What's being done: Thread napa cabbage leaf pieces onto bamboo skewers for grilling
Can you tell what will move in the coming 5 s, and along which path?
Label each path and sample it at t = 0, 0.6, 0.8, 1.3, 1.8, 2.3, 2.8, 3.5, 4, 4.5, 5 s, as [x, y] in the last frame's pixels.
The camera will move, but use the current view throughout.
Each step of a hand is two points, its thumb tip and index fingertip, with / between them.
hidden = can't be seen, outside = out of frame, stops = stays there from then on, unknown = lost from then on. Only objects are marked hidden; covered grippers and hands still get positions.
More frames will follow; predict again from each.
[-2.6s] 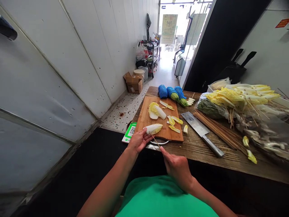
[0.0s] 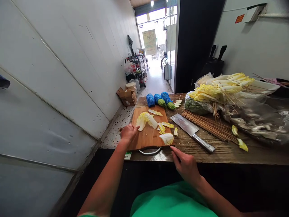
bamboo skewer: [169, 144] [173, 145] [172, 146] [152, 153] [152, 156] [152, 156] [152, 156] [152, 155] [153, 155] [153, 152] [151, 150]
napa cabbage leaf: [167, 139] [170, 139] [169, 140] [154, 147] [154, 151] [154, 152] [154, 149] [153, 149] [155, 150] [154, 148] [152, 145]
napa cabbage leaf: [150, 121] [151, 119] [151, 118] [148, 139] [147, 140] [147, 139] [147, 140] [148, 140] stops
right hand: [174, 154]/[169, 147] [177, 155]/[172, 147] [177, 156]/[172, 149] [161, 162]/[157, 157] [162, 166]/[158, 161] [163, 167]/[159, 161] [161, 167]/[157, 160] [161, 164]/[156, 158] [164, 164]/[158, 159] [162, 159]/[158, 155] [161, 156]/[157, 153]

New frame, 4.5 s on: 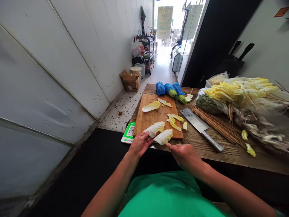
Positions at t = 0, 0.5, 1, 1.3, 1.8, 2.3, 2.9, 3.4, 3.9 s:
bamboo skewer: [162, 141] [160, 138] [154, 134] [152, 135] [153, 135] [154, 133] [154, 139] [166, 129] [182, 126]
napa cabbage leaf: [163, 137] [162, 134] [160, 130] [158, 130] [161, 130] [161, 131] [159, 135] [169, 127] [184, 125]
napa cabbage leaf: [155, 128] [155, 128] [154, 121] [152, 122] [154, 122] [153, 121] [153, 125] [162, 118] [177, 116]
left hand: [150, 132]/[152, 129] [150, 132]/[152, 129] [146, 126]/[149, 123] [151, 129]/[153, 126] [153, 129]/[156, 126] [155, 130]/[159, 129] [146, 124]/[149, 123] [144, 119]/[147, 120] [150, 108]/[151, 107]
right hand: [172, 149]/[167, 144] [171, 146]/[165, 142] [162, 146]/[158, 139] [158, 147]/[153, 144] [159, 145]/[155, 147] [159, 142]/[156, 145] [159, 147]/[155, 146] [171, 138]/[166, 134] [187, 138]/[182, 133]

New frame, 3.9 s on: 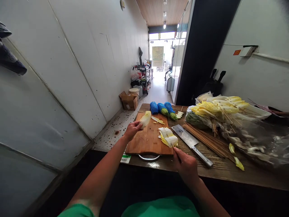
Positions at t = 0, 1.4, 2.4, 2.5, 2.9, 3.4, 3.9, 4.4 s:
bamboo skewer: [170, 142] [152, 158] [151, 158] [151, 159] [149, 153] [145, 151] stops
napa cabbage leaf: [172, 140] [156, 156] [157, 156] [157, 156] [155, 151] [151, 149] [152, 151] [152, 151]
napa cabbage leaf: [166, 132] [150, 151] [150, 151] [150, 150] [150, 145] [147, 142] [147, 142] [148, 144]
napa cabbage leaf: [145, 120] [144, 142] [146, 143] [146, 143] [147, 137] [144, 135] stops
left hand: [143, 126]/[145, 125] [137, 145]/[140, 143] [140, 147]/[141, 145] [140, 147]/[141, 146] [136, 142]/[138, 140] [144, 148]/[145, 146] [141, 143]/[144, 144] [141, 143]/[143, 142]
right hand: [175, 153]/[171, 149] [162, 169]/[156, 164] [162, 169]/[157, 165] [161, 169]/[157, 164] [157, 164]/[153, 160] [151, 161]/[147, 159] [151, 159]/[148, 160] [152, 160]/[149, 161]

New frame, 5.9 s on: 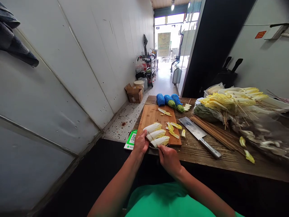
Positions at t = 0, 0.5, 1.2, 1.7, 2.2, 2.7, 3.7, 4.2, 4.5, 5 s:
bamboo skewer: [154, 142] [159, 136] [165, 131] [167, 119] [159, 131] [160, 131] [158, 130] [161, 128] [176, 113] [254, 82]
napa cabbage leaf: [160, 142] [159, 137] [166, 136] [168, 116] [159, 126] [160, 125] [160, 125] [162, 123] [175, 113] [246, 93]
napa cabbage leaf: [156, 135] [153, 130] [158, 133] [164, 110] [155, 122] [156, 122] [156, 121] [157, 120] [169, 107] [244, 83]
napa cabbage leaf: [153, 128] [148, 124] [149, 130] [160, 104] [150, 118] [153, 117] [152, 117] [153, 117] [162, 102] [245, 72]
left hand: [147, 130]/[149, 128] [136, 125]/[140, 123] [150, 129]/[151, 127] [146, 116]/[147, 117] [147, 126]/[145, 116] [150, 126]/[151, 120] [147, 128]/[148, 121] [145, 126]/[143, 116] [148, 133]/[147, 128] [147, 134]/[148, 129]
right hand: [160, 149]/[158, 151] [166, 142]/[163, 142] [176, 136]/[173, 137] [173, 127]/[170, 126] [171, 140]/[169, 140] [171, 138]/[169, 140] [167, 136]/[166, 139] [171, 134]/[167, 136] [192, 123]/[188, 124] [262, 92]/[255, 91]

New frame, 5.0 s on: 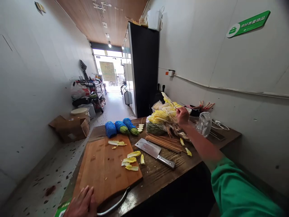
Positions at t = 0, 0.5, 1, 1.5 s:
bunch of yellow cabbage scraps: [131, 161] [131, 161] [125, 162] [143, 155]

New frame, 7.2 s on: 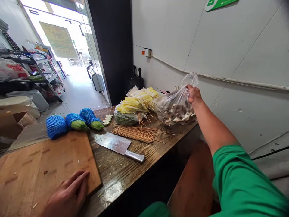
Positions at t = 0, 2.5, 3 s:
clear plastic bag of mushrooms: [176, 107] [94, 127] [94, 127]
right hand: [186, 85]/[188, 87] [181, 113]/[183, 112] [190, 120]/[188, 120]

